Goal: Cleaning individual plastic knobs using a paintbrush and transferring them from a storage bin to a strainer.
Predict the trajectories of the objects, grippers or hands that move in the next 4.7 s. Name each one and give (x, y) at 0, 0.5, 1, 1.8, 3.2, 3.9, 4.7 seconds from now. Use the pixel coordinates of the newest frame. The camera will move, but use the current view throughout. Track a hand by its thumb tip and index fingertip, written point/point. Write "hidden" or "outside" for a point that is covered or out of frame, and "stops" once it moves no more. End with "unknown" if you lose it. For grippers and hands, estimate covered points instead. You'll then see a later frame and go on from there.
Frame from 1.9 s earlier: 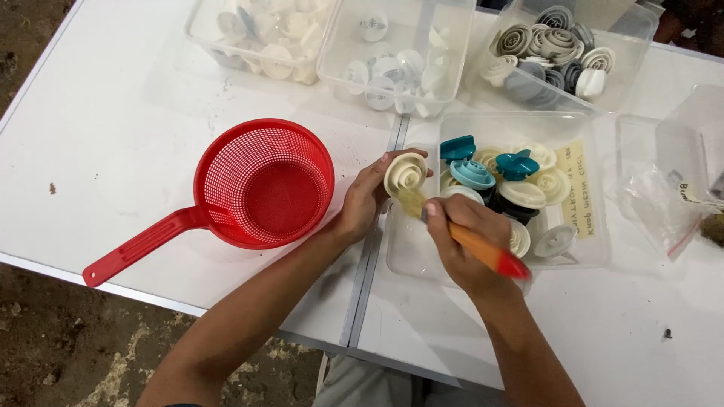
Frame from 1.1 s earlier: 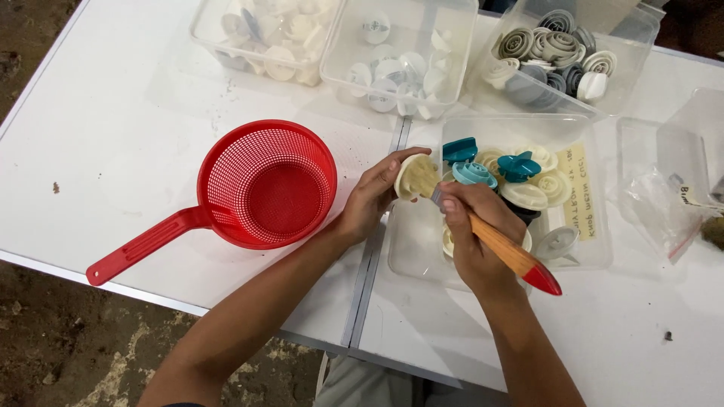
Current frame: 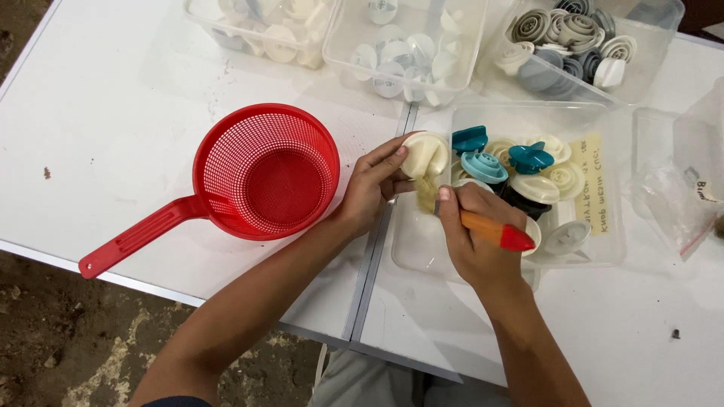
wooden paintbrush with red tip: (473, 222) (477, 236) (461, 231) (456, 230) (456, 229) (507, 247) outside
cream plastic knob: (424, 156) (426, 155) (425, 157) (428, 159) (429, 152) (437, 142) (605, 226)
left hand: (403, 147)/(418, 133) (410, 150)/(420, 132) (409, 151)/(419, 133) (411, 151)/(422, 132) (401, 149)/(412, 132) (397, 138)/(409, 125) (534, 262)/(526, 250)
right hand: (445, 188)/(445, 210) (445, 191)/(439, 194) (426, 190)/(434, 184) (426, 191)/(430, 190) (420, 190)/(428, 186) (483, 201)/(473, 195) outside/(710, 157)

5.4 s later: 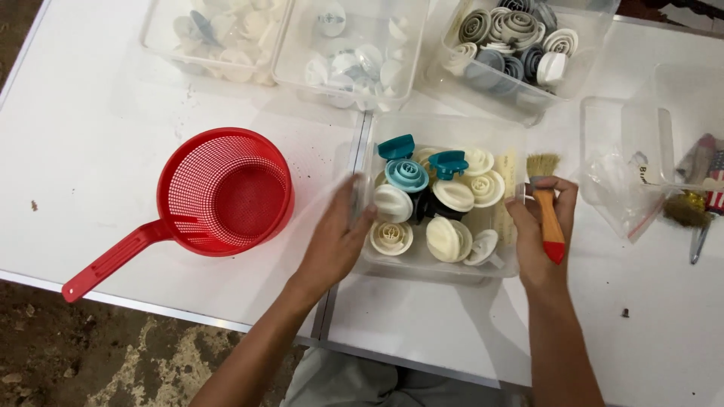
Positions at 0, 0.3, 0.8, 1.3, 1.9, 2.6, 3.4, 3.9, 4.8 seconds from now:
wooden paintbrush with red tip: (546, 207) (545, 215) (521, 221) (594, 212) (454, 230) (562, 192) (553, 154) (505, 157) (587, 199)
clear bin of cream and teal knobs: (445, 201) (431, 196) (429, 186) (414, 188) (435, 199) (452, 203) (454, 201) (452, 203) (497, 215)
clear plastic lid: (379, 225) (379, 225) (379, 225) (379, 225) (478, 212) (458, 198) (454, 195) (451, 198) (498, 210)
left hand: (379, 207)/(358, 175) (356, 202)/(353, 174) (347, 202)/(345, 181) (331, 210)/(325, 185) (376, 211)/(371, 192) (381, 223)/(374, 190) (429, 146)/(418, 105) (453, 161)/(421, 106) (464, 230)/(442, 180)
right hand: (513, 200)/(540, 185) (508, 200)/(533, 188) (493, 226)/(512, 198) (559, 209)/(592, 190) (462, 219)/(467, 199) (528, 174)/(561, 170) (521, 148)/(552, 131) (470, 161)/(504, 141) (549, 179)/(587, 177)

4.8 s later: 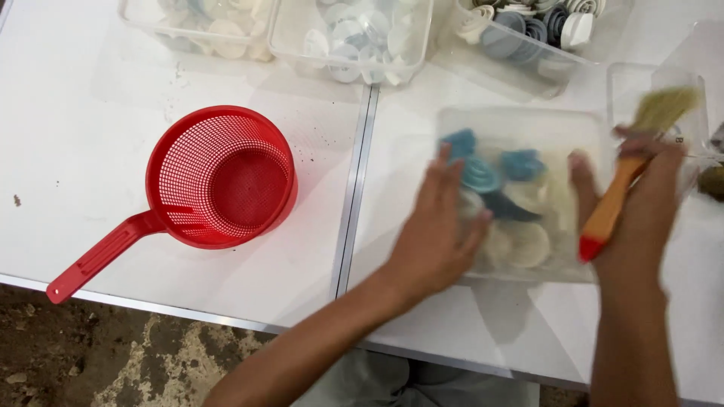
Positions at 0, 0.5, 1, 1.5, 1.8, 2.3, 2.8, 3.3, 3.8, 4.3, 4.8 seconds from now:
wooden paintbrush with red tip: (628, 175) (632, 51) (632, 97) (480, 262) (523, 314) (604, 322) (598, 306) (534, 264) (498, 245) (479, 219) (502, 204)
clear bin of cream and teal knobs: (520, 198) (560, 213) (560, 213) (564, 227) (599, 247) (636, 259) (643, 258) (643, 251) stops
clear plastic lid: (523, 192) (564, 211) (564, 211) (568, 224) (605, 245) (643, 257) (649, 256) (651, 250) stops
clear bin with yellow Sharp label: (535, 28) (543, 25) (512, 53) (503, 66) (494, 89) (464, 152) (443, 229) (440, 227) (411, 227) (426, 215) (417, 214)
left hand: (488, 214)/(461, 160) (451, 196)/(441, 160) (444, 129)/(472, 98) (425, 130)/(439, 135) (426, 145)/(427, 155) (386, 215)/(401, 215) (384, 306)/(383, 301) (352, 250)/(354, 210) (327, 259)/(305, 216) (441, 217)/(444, 179) (420, 179)/(379, 137)
right hand: (582, 155)/(628, 151) (604, 61)/(627, 34) (593, 91)/(621, 82) (453, 268)/(470, 243) (532, 330)/(501, 295) (569, 325)/(589, 300) (544, 285)/(591, 280) (502, 247)/(534, 238) (471, 237)/(490, 219) (462, 213)/(470, 193) (488, 204)/(506, 182)

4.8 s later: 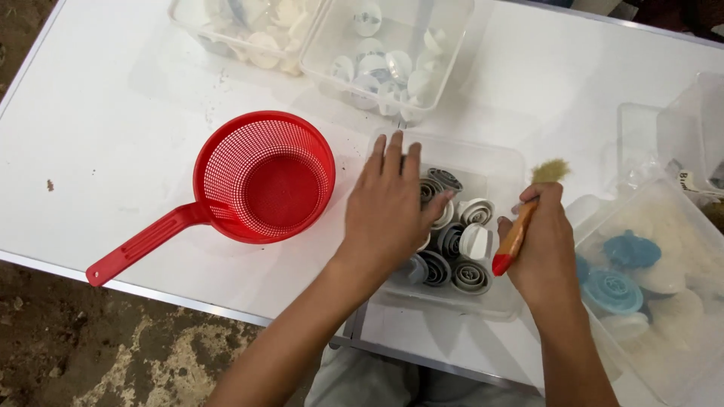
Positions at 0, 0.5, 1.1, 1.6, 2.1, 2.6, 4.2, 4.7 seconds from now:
wooden paintbrush with red tip: (523, 220) (547, 221) (646, 184) (517, 183) (400, 173) (331, 208) (500, 238) (567, 228)
clear bin with yellow Sharp label: (443, 224) (438, 221) (468, 185) (384, 112) (350, 108) (292, 126) (448, 125) (456, 213)
white ringed plastic knob: hidden hidden hidden hidden hidden hidden (278, 171) (220, 134)
red plastic strainer: (264, 177) (264, 177) (264, 177) (264, 177) (264, 177) (264, 177) (264, 177) (223, 144)
pile of gray and white knobs: (447, 235) (447, 235) (447, 235) (447, 235) (447, 235) (246, 157) (236, 154) (236, 154)
left hand: (453, 190)/(413, 149) (363, 206)/(370, 170) (333, 177)/(333, 139) (222, 90)/(230, 61) (258, 148)/(224, 91) (277, 181)/(233, 118) (293, 177)/(263, 156) (242, 144)/(209, 124)
right hand: (509, 220)/(527, 200) (511, 209)/(533, 200) (579, 168)/(622, 148) (462, 135)/(478, 123) (353, 151)/(402, 141) (274, 207)/(322, 196) (468, 217)/(504, 169) (518, 215)/(546, 214)

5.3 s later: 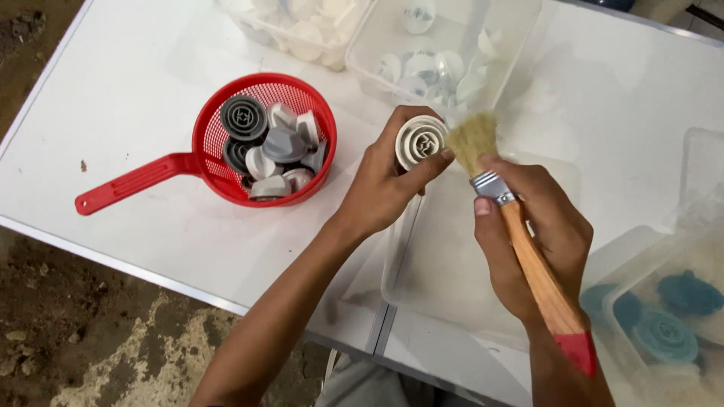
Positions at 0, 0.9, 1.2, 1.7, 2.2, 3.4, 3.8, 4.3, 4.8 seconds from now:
wooden paintbrush with red tip: (520, 237) (487, 263) (494, 265) (534, 265) (551, 273) (522, 282) (513, 288) (518, 298) (505, 296)
white ringed plastic knob: (423, 142) (411, 180) (414, 181) (436, 166) (440, 162) (445, 175) (443, 180) (442, 184) (450, 188)
left hand: (447, 154)/(437, 126) (382, 173)/(425, 160) (391, 176)/(428, 155) (434, 195)/(447, 143) (442, 186)/(448, 139) (448, 199)/(457, 145) (442, 202)/(459, 153) stops
right hand: (480, 200)/(491, 164) (454, 232)/(452, 210) (472, 231)/(460, 213) (498, 231)/(480, 217) (516, 222)/(497, 214) (493, 233)/(481, 229) (486, 240)/(476, 235) (491, 246)/(477, 242) (481, 252)/(474, 239)

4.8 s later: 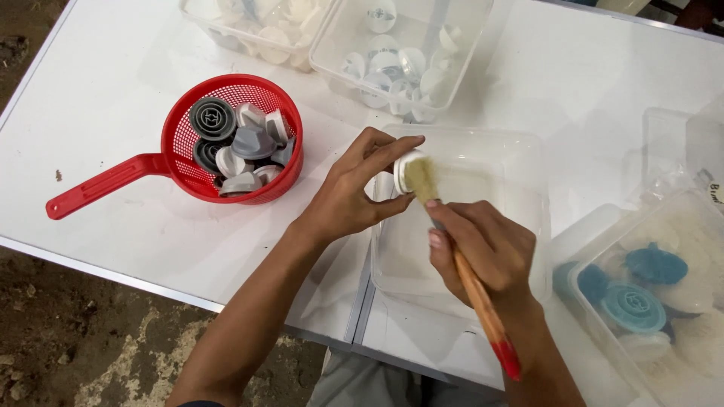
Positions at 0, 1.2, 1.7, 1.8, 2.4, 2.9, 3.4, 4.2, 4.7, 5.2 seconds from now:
wooden paintbrush with red tip: (464, 269) (477, 262) (492, 274) (474, 265) (467, 272) (470, 256) (473, 258) (471, 266) (480, 263) (483, 268)
white ringed plastic knob: (412, 173) (403, 174) (400, 176) (400, 181) (405, 183) (403, 181) (406, 184) (409, 184) (411, 183) (415, 186)
left hand: (406, 190)/(418, 139) (402, 197)/(418, 140) (400, 190)/(417, 141) (399, 192)/(419, 144) (396, 200)/(426, 156) (397, 193)/(428, 156) (394, 197)/(429, 159) (393, 192)/(423, 161) (390, 191)/(416, 155) (399, 186)/(417, 164)
right hand: (438, 228)/(434, 218) (439, 220)/(429, 223) (461, 233)/(449, 218) (447, 230)/(438, 212) (434, 234)/(429, 224) (428, 235)/(437, 209) (425, 236)/(436, 210) (427, 229)/(440, 211) (441, 224)/(448, 207) (442, 233)/(435, 227)

